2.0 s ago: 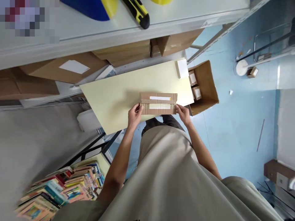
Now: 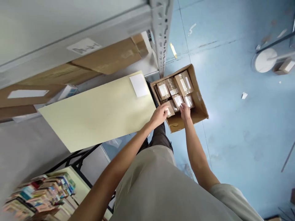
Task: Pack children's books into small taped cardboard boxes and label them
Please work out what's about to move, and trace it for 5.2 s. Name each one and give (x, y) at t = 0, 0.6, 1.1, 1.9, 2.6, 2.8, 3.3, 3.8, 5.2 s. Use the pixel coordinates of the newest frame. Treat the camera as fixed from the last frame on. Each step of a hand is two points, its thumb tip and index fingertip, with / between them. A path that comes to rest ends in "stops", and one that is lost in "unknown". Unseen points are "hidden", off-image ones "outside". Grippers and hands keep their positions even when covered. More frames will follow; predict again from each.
small orange children's book: (16, 212) (16, 212) (16, 212) (18, 212) (7, 205) (12, 205) (6, 190) (34, 158) (37, 166)
left hand: (167, 110)/(171, 107) (74, 173)/(82, 166) outside (22, 218)/(25, 216) (3, 219)/(8, 208) (2, 214)/(19, 197) outside/(13, 193) (11, 180)/(36, 164) (22, 187)/(28, 170)
right hand: (182, 103)/(182, 104) (115, 137)/(121, 129) (1, 218)/(16, 203) (7, 219)/(11, 212) (8, 218)/(13, 207) outside/(22, 208) outside/(27, 189) (19, 188)/(33, 169) (10, 190)/(36, 167)

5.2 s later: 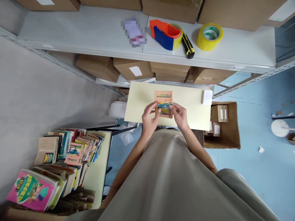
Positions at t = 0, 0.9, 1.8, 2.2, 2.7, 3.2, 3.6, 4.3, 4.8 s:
small orange children's book: (164, 104) (161, 101) (150, 103) (153, 107) (150, 110) (152, 108) (153, 110) (150, 104) (137, 99)
left hand: (162, 109)/(159, 104) (162, 113)/(161, 108) (149, 109)/(149, 107) (147, 110)/(146, 105) (144, 112)/(145, 111) (143, 113)/(143, 111) (144, 111)/(147, 114) (145, 112)/(141, 103) (133, 104)/(134, 103)
right hand: (169, 105)/(165, 104) (160, 108)/(159, 106) (158, 109)/(156, 103) (157, 108)/(156, 109) (158, 112)/(156, 110) (160, 111)/(158, 103) (161, 110)/(161, 112) (157, 110)/(157, 99) (140, 102)/(144, 101)

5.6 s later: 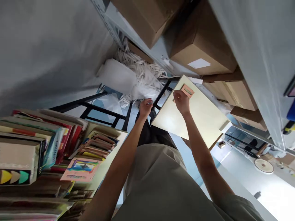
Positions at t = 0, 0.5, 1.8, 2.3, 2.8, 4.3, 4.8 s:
white foam wrapping sheet: hidden (148, 78) (148, 78) (146, 77) (142, 73) (120, 109) outside
left hand: (152, 105)/(153, 100) (144, 97)/(143, 95) (143, 93)/(144, 92) (145, 96)/(144, 96) unknown

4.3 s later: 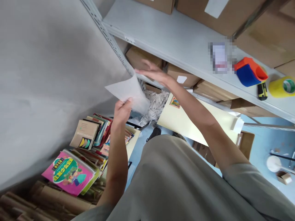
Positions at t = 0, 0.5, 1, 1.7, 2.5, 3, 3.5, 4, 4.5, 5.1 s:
small orange children's book: (176, 102) (176, 102) (176, 102) (176, 102) (177, 99) (193, 98) (210, 126) (206, 126) stops
white foam wrapping sheet: (129, 93) (177, 77) (203, 120) (190, 124) (188, 123) (188, 123) (184, 121) (188, 121) (191, 119) (191, 119)
left hand: (133, 97)/(134, 98) (208, 106)/(199, 100) (219, 134)/(227, 132) (176, 123)/(172, 116) (179, 99)/(175, 98) (190, 100)/(188, 99) (209, 126)/(207, 127) (204, 126)/(203, 127) stops

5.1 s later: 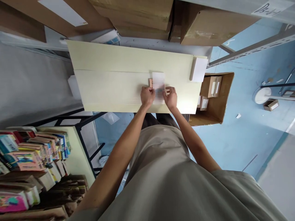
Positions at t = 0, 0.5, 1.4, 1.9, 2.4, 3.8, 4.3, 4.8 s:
small orange children's book: (156, 88) (154, 89) (154, 87) (151, 87) (143, 90) (139, 90) stops
white foam wrapping sheet: (131, 88) (132, 88) (130, 87) (127, 89) (124, 88) (104, 93) stops
yellow and black utility knife: hidden hidden hidden hidden hidden outside (142, 50) (143, 94)
left hand: (153, 89)/(154, 91) (149, 90)/(150, 92) (161, 99)/(158, 90) (151, 99)/(152, 94) (140, 97)/(144, 98) outside (118, 74)/(121, 64) (133, 101)/(137, 97)
right hand: (162, 91)/(162, 89) (158, 85)/(161, 88) (158, 87)/(160, 89) (152, 86)/(153, 84) unknown

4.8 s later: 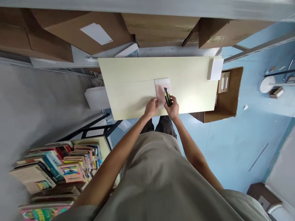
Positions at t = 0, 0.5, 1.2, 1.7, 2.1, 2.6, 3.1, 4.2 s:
white foam wrapping sheet: (150, 95) (150, 95) (150, 95) (150, 95) (150, 95) (150, 95) (150, 95) (164, 90)
yellow and black utility knife: (168, 97) (155, 88) (156, 96) (158, 110) (163, 117) (213, 36) outside outside
left hand: (156, 104)/(159, 101) (148, 94)/(152, 85) (148, 94)/(152, 85) (152, 97)/(151, 84) (151, 100)/(152, 85) (183, 67)/(193, 52) (194, 44)/(205, 21) (164, 100)/(166, 92)
right hand: (166, 104)/(168, 96) (156, 94)/(156, 84) (157, 102)/(157, 92) (159, 117)/(160, 108) (164, 123)/(165, 114) (206, 59)/(216, 45) outside (165, 93)/(167, 93)

